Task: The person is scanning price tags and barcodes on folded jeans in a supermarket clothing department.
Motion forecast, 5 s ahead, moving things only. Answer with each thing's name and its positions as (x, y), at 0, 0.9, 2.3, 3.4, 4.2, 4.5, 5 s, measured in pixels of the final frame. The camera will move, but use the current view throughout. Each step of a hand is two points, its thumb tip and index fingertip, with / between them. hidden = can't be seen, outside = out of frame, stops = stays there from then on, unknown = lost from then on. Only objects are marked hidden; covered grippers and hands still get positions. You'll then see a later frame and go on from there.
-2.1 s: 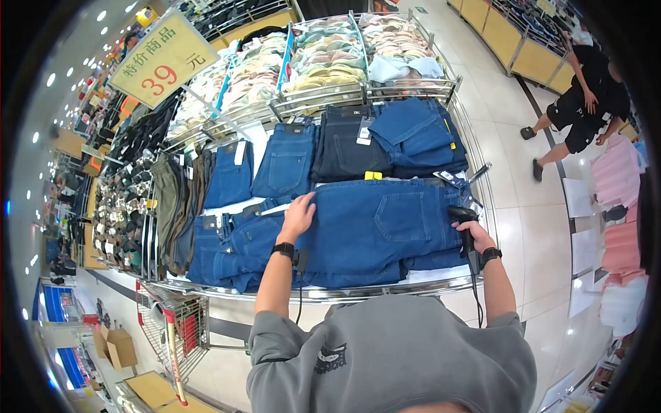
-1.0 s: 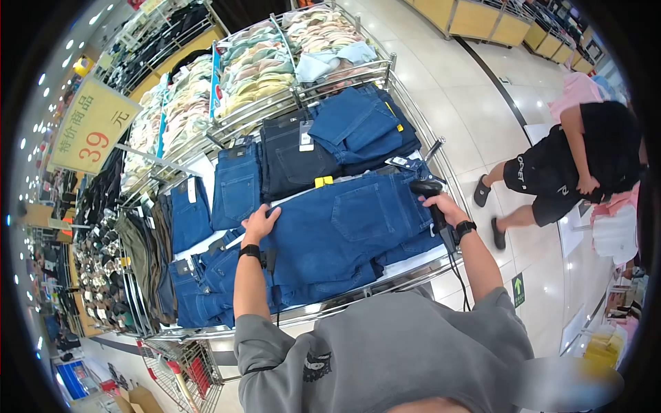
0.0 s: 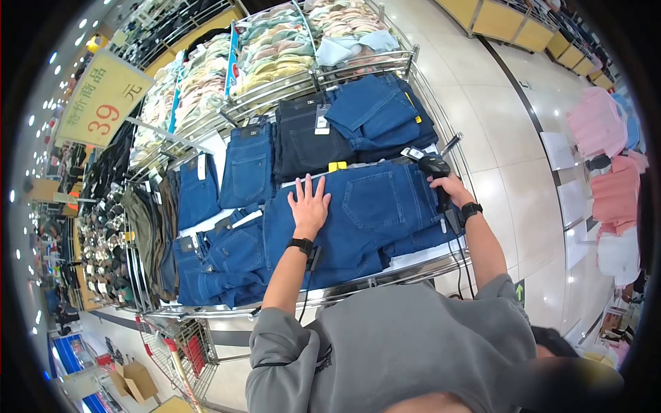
black handheld barcode scanner: (436, 172) (435, 183) (354, 234) (337, 230) (365, 254) (362, 216) (306, 176)
blue jeans with white tag: (349, 215) (337, 228) (306, 225) (303, 224) (326, 237) (321, 234) (323, 232)
left hand: (327, 197)/(322, 179) (375, 216)/(373, 199) (272, 236)/(262, 228) (266, 238)/(268, 235) (286, 220)/(277, 211) (273, 225)/(274, 228) (269, 219)/(271, 223)
right hand: (433, 185)/(429, 178) (439, 205)/(425, 190) (362, 251)/(351, 241) (344, 246)/(337, 240) (369, 276)/(357, 263) (365, 234)/(362, 227) (315, 190)/(310, 186)

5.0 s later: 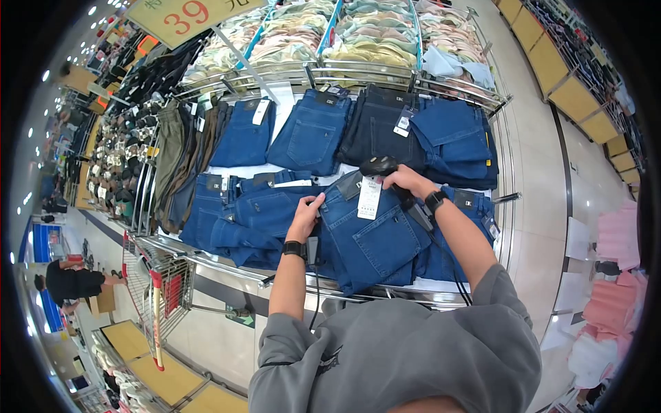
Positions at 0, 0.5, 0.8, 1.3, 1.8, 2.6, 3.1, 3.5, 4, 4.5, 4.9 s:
black handheld barcode scanner: (381, 169) (376, 167) (406, 177) (537, 290) (499, 207) (505, 202) (502, 204) (506, 210) (489, 240) (467, 260) (402, 275)
blue jeans with white tag: (372, 229) (368, 231) (373, 229) (480, 282) (458, 239) (463, 238) (459, 237) (463, 237) (463, 243) stops
left hand: (322, 194)/(319, 198) (328, 205)/(327, 202) (335, 204)/(331, 195) (460, 298)/(462, 278) (446, 233)/(429, 213) (442, 254)/(433, 240) (435, 261)/(422, 246) (441, 258)/(441, 245) (427, 292)/(421, 288) (352, 262)/(364, 227) (336, 248)/(356, 236)
right hand: (385, 187)/(379, 181) (378, 185)/(372, 179) (404, 200)/(398, 190) (519, 311)/(528, 279) (492, 219)/(492, 215) (497, 213)/(495, 207) (493, 213)/(492, 206) (497, 219)/(498, 211) (482, 249)/(479, 240) (459, 270)/(455, 256) (391, 278)/(393, 266)

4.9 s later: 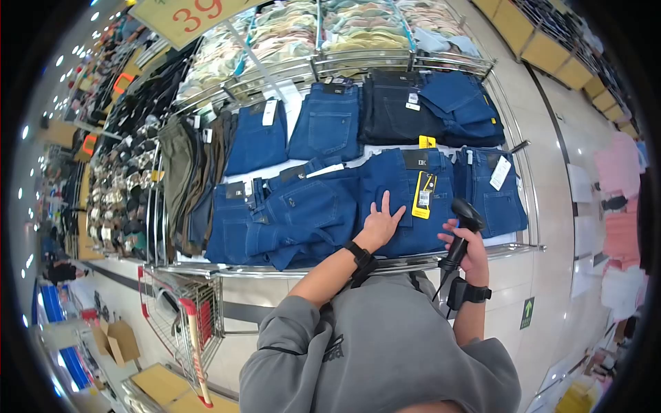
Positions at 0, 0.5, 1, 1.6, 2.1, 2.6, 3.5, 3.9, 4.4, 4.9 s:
black handheld barcode scanner: (464, 224) (496, 211) (445, 217) (439, 216) (438, 213) (450, 204) (443, 173) (396, 231) (400, 220) (413, 221)
blue jeans with security tag: (299, 214) (307, 202) (294, 213) (290, 215) (279, 220) (286, 141) (352, 194) (313, 235) (331, 239) (352, 245)
left hand: (387, 223)/(403, 206) (294, 207)/(305, 187) (312, 247)/(305, 219) (289, 246)/(277, 225) (244, 227)/(240, 222) (251, 130)/(219, 147) (308, 166)/(316, 163) (298, 248)/(297, 235) (323, 247)/(327, 237) (355, 222)/(348, 190)
right hand: (456, 230)/(452, 220) (487, 213)/(484, 208) (440, 230)/(437, 224) (433, 229)/(431, 225) (433, 224)/(430, 220) (442, 223)/(437, 202) (436, 195)/(423, 166) (401, 260)/(388, 236) (402, 245)/(395, 209) (411, 248)/(404, 211)

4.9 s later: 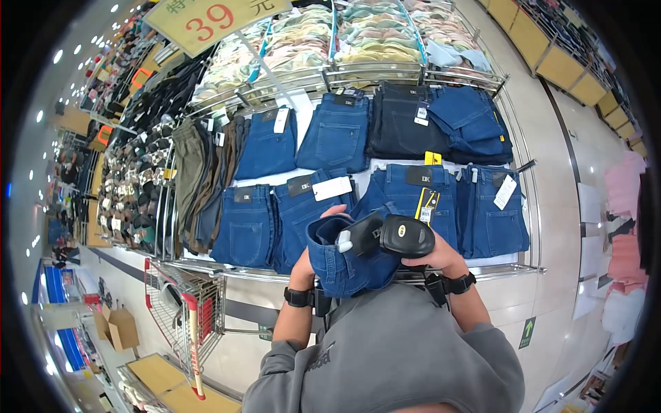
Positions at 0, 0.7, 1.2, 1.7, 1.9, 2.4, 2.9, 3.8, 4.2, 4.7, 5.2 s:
black handheld barcode scanner: (407, 239) (480, 128) (598, 77) (476, 236) (464, 223) (412, 172) (398, 161) (406, 164) stops
blue jeans with security tag: (351, 256) (355, 194) (409, 25) (395, 188) (395, 183) (392, 175) (379, 174) (391, 170) stops
left hand: (348, 237)/(344, 206) (271, 160)/(260, 146) (225, 31)/(211, 18) (322, 247)/(329, 243) (351, 235)/(356, 226) (376, 214)/(377, 204) (388, 194)/(387, 191) (392, 197)/(387, 198) (388, 193)/(383, 193) (389, 192)/(384, 187) (390, 191)/(386, 187)
right hand: (403, 265)/(399, 228) (473, 149)/(464, 114) (586, 81)/(587, 49) (476, 257)/(471, 234) (461, 242)/(455, 222) (406, 186)/(412, 179) (396, 174)/(398, 167) (400, 178)/(404, 175) stops

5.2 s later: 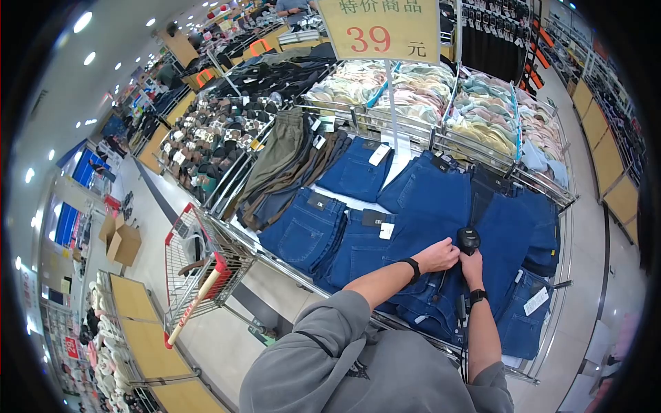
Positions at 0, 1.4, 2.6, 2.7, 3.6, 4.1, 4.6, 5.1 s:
left hand: (450, 259)/(448, 255) (448, 258)/(449, 254) (449, 257)/(446, 258) (449, 257)/(446, 259) (448, 260)/(448, 260) (442, 261)/(447, 260) (434, 267)/(436, 262) (430, 267)/(429, 264)

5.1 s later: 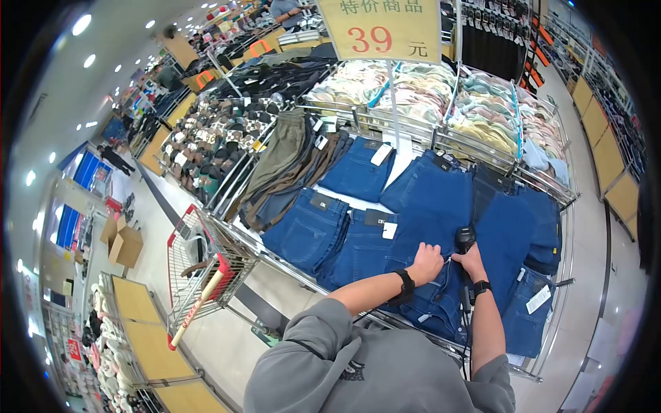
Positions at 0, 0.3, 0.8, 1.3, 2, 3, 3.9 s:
left hand: (433, 266)/(432, 263) (443, 281)/(441, 276) (442, 278)/(437, 270) (439, 286)/(438, 275) (438, 285)/(442, 275) (438, 275)/(446, 263) (444, 274)/(446, 266)

